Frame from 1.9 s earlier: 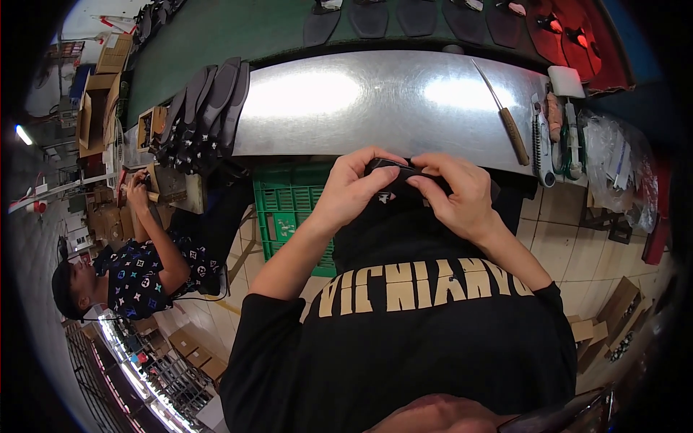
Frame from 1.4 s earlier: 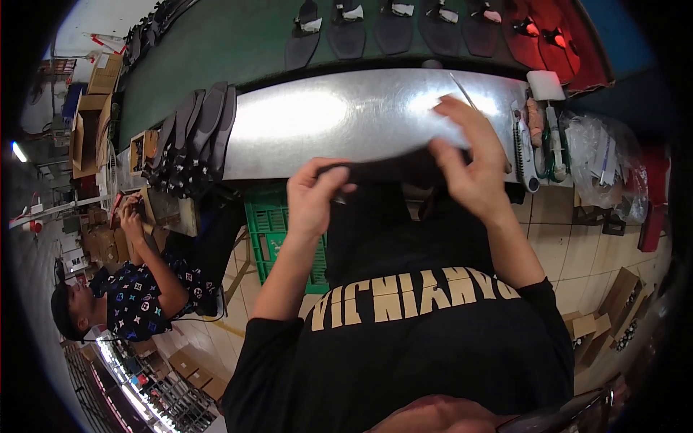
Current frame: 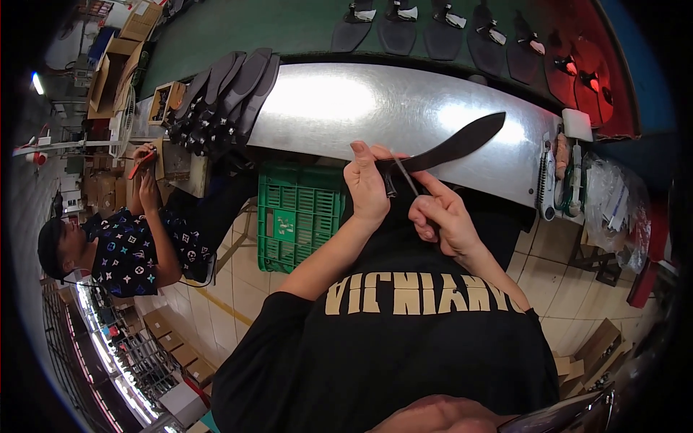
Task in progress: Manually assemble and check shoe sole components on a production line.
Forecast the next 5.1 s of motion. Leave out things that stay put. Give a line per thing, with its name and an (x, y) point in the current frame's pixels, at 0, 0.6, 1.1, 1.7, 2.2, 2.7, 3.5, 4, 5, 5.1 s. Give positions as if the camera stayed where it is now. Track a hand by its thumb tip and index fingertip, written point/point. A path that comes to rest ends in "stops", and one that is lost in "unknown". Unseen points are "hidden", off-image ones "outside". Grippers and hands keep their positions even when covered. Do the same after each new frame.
black shoe sole with heel: (442, 153) (432, 157) (363, 116) (258, 78) (192, 67) (192, 67) hidden hidden hidden hidden
wooden-handled blade tool: (415, 192) (401, 213) (408, 188) (434, 177) (497, 122) (523, 140) (529, 143) (536, 147) stops
black shoe sole: (351, 29) (351, 29) (351, 29) (351, 29) (351, 29) (358, 23) (491, 151) (445, 190) (450, 197) (450, 199)
glossy black shoe heel: (361, 15) (361, 15) (361, 15) (361, 15) (361, 15) (354, 18) (413, 146) (407, 175) (411, 184) (414, 186)
left hand: (349, 145)/(400, 161) (314, 145)/(385, 159) (353, 132)/(387, 150) (270, 96)/(273, 92) (199, 61)/(197, 61) (357, 17)/(345, 14) (401, 148)/(408, 130) (394, 178)/(400, 150) (400, 192)/(414, 166) (400, 193)/(416, 168)
right hand: (422, 198)/(411, 172) (420, 214)/(408, 210) (416, 197)/(417, 195) (441, 184)/(439, 187) (500, 145)/(499, 125) (525, 161)/(528, 133) (495, 155)/(488, 132) (442, 208)/(446, 172) (439, 207)/(439, 173) (438, 207)/(440, 172)

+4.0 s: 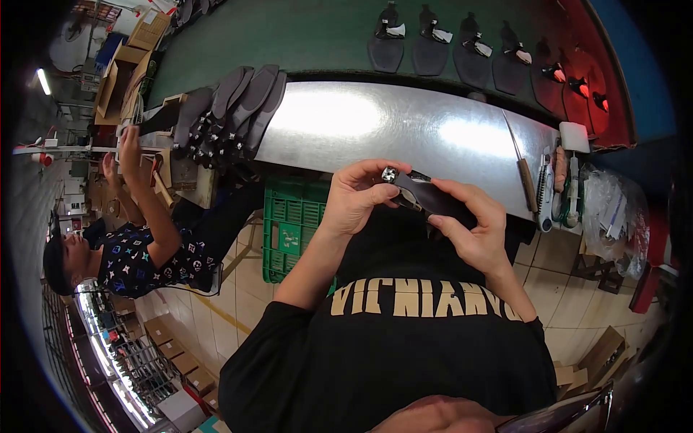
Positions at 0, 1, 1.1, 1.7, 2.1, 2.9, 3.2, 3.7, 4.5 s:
black shoe sole: (439, 201) (444, 208) (444, 210) (446, 203) (456, 208) (450, 205) (452, 207) (450, 212) (411, 141)
glossy black shoe heel: (403, 188) (409, 195) (412, 197) (419, 188) (422, 186) (420, 182) (413, 196) (403, 213) (357, 178)
left hand: (390, 191)/(396, 164) (396, 204)/(409, 179) (396, 205)/(411, 181) (404, 196)/(418, 172) (408, 198)/(422, 171) (409, 190)/(419, 164) (401, 182)/(412, 159) (410, 200)/(418, 195) (359, 164)/(366, 159)
right hand: (436, 219)/(439, 184) (433, 218)/(432, 185) (432, 217)/(433, 184) (435, 210)/(436, 182) (434, 216)/(433, 202) (430, 212)/(435, 201) (435, 216)/(434, 204) (433, 215)/(436, 195) (519, 150)/(526, 133)

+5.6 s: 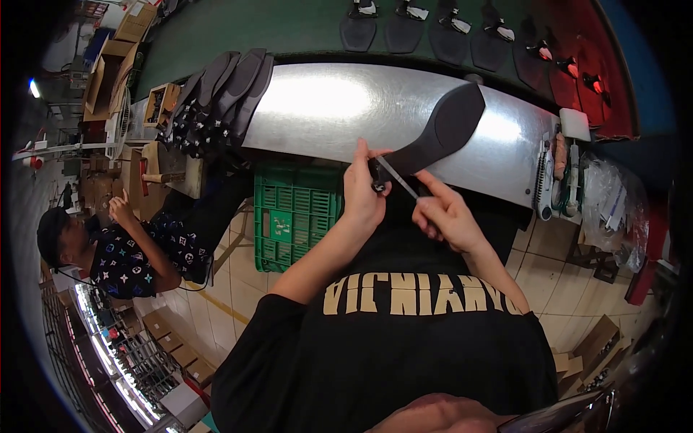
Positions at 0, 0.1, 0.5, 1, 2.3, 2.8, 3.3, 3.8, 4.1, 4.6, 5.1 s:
wooden-handled blade tool: (413, 194) (407, 200) (416, 200) (388, 278) (480, 175) (526, 133) (526, 135) (533, 151) stops
black shoe sole: (436, 137) (441, 143) (445, 166) (462, 208) (222, 92) (206, 65) (206, 65) hidden hidden hidden hidden
glossy black shoe heel: (379, 179) (382, 181) (372, 192) (366, 220) (229, 138) hidden hidden hidden hidden hidden hidden
black shoe sole: (358, 27) (358, 27) (358, 27) (358, 27) (358, 27) (358, 27) (354, 27) (478, 152) (471, 164) (456, 187) (454, 190)
glossy black shoe heel: (365, 10) (365, 10) (365, 10) (365, 10) (365, 10) (365, 10) (354, 19) (448, 139) (430, 160) (424, 166) (423, 168)
left hand: (364, 145)/(390, 157) (351, 145)/(392, 161) (319, 167)/(387, 171) (306, 178)/(378, 195) (222, 112)/(225, 106) (280, 23)/(269, 15) (351, 25)/(346, 15) (429, 139)/(439, 119) (415, 157)/(424, 137) (415, 169)/(426, 143) (417, 176)/(426, 148)
right hand: (421, 199)/(412, 172) (416, 206)/(407, 175) (425, 206)/(417, 189) (414, 259)/(405, 255) (484, 184)/(479, 169) (524, 148)/(530, 126) (521, 155)/(529, 131) (500, 156)/(498, 116) (464, 190)/(487, 167) (458, 205)/(463, 169) (458, 206)/(461, 169)

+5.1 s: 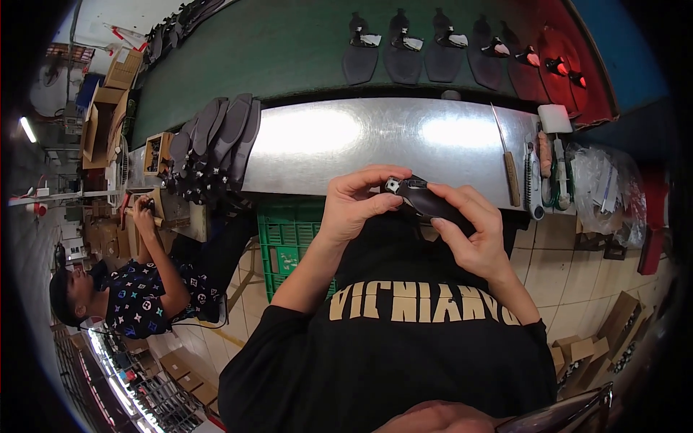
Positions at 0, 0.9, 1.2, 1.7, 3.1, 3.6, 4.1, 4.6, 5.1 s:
wooden-handled blade tool: (508, 155) (508, 155) (508, 155) (508, 155) (508, 155) (421, 199) (414, 206) (410, 211) (406, 201)
black shoe sole: (435, 207) (440, 211) (434, 213) (431, 209) (426, 170) (429, 143) (442, 144) (447, 171) (439, 183)
glossy black shoe heel: (401, 192) (414, 191) (410, 191) (410, 187) (361, 192) (382, 187) (391, 194) (386, 196) (369, 193)
left hand: (398, 199)/(402, 172) (401, 203)/(413, 174) (399, 200)/(411, 174) (397, 195)/(410, 173) (364, 173)/(369, 164) (381, 166)/(395, 168) (393, 164)/(403, 171) (349, 159)/(397, 178) (317, 166)/(388, 175)
right hand: (440, 222)/(436, 187) (434, 215)/(431, 190) (427, 226)/(426, 208) (425, 222)/(428, 208) (485, 156)/(491, 136) (434, 209)/(429, 180) (418, 215)/(419, 181) (416, 220)/(407, 192) (419, 210)/(412, 200)

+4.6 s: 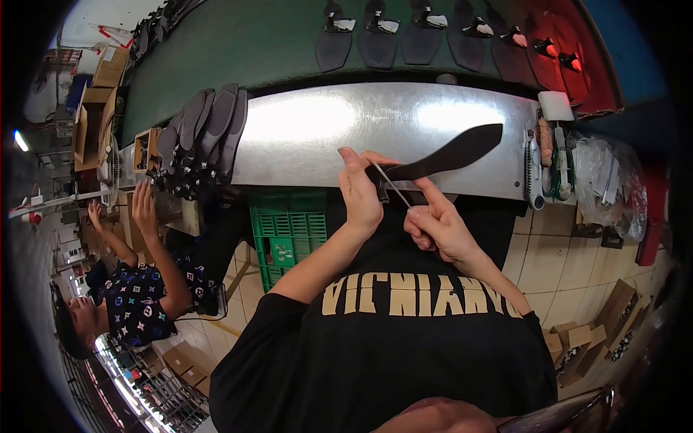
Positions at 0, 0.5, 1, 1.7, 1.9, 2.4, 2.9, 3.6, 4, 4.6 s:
wooden-handled blade tool: (406, 202) (401, 192) (402, 187) (434, 181) (449, 173) (506, 136) stops
black shoe sole: (444, 158) (437, 171) (332, 131) (336, 80) (218, 86) (200, 118) (200, 118) (200, 118) hidden hidden
glossy black shoe heel: (380, 188) (363, 186) (374, 186) (313, 153) (199, 156) hidden hidden hidden hidden hidden
black shoe sole: (334, 43) (334, 43) (334, 43) (334, 43) (334, 43) (334, 43) (335, 45) (467, 162) (453, 172) (432, 195)
glossy black shoe heel: (340, 24) (340, 24) (340, 24) (340, 24) (340, 24) (340, 24) (342, 30) (450, 146) (401, 167) (396, 181)
left hand: (339, 150)/(391, 168) (305, 160)/(382, 166) (345, 140)/(374, 157) (301, 121)/(312, 117) (188, 134)/(188, 126) (228, 74)/(217, 68) (337, 27)/(325, 24) (433, 155)/(432, 137) (385, 170)/(391, 147) (386, 189)/(389, 160)
right hand: (412, 212)/(403, 182) (415, 202)/(408, 191) (412, 196)/(412, 193) (441, 188)/(437, 192) (450, 179)/(446, 184) (506, 149)/(505, 127) (514, 148)/(518, 121) (504, 157)/(482, 118) (444, 203)/(468, 182) (432, 214)/(433, 176)

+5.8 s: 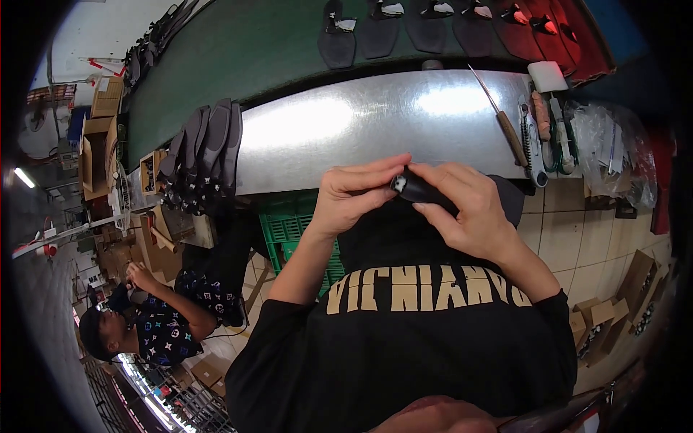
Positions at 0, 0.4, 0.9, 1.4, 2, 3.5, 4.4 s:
wooden-handled blade tool: (500, 116) (500, 116) (500, 116) (500, 116) (500, 116) (415, 174) (403, 177)
black shoe sole: (439, 194) (451, 195) (452, 196) (445, 190) (454, 197) (427, 108) (420, 142)
glossy black shoe heel: (401, 184) (412, 176) (415, 175) (405, 187) (406, 202) (381, 176) (346, 177)
left hand: (387, 192)/(401, 168) (396, 186)/(410, 157) (404, 185)/(413, 157) (393, 170)/(407, 149) (412, 185)/(420, 179) (379, 145)/(389, 149) (291, 170)/(375, 153)
right hand: (428, 203)/(420, 169) (431, 201)/(427, 186) (429, 209)/(432, 192) (429, 198)/(432, 182) (431, 194)/(441, 188) (423, 184)/(414, 157) (420, 184)/(407, 173)

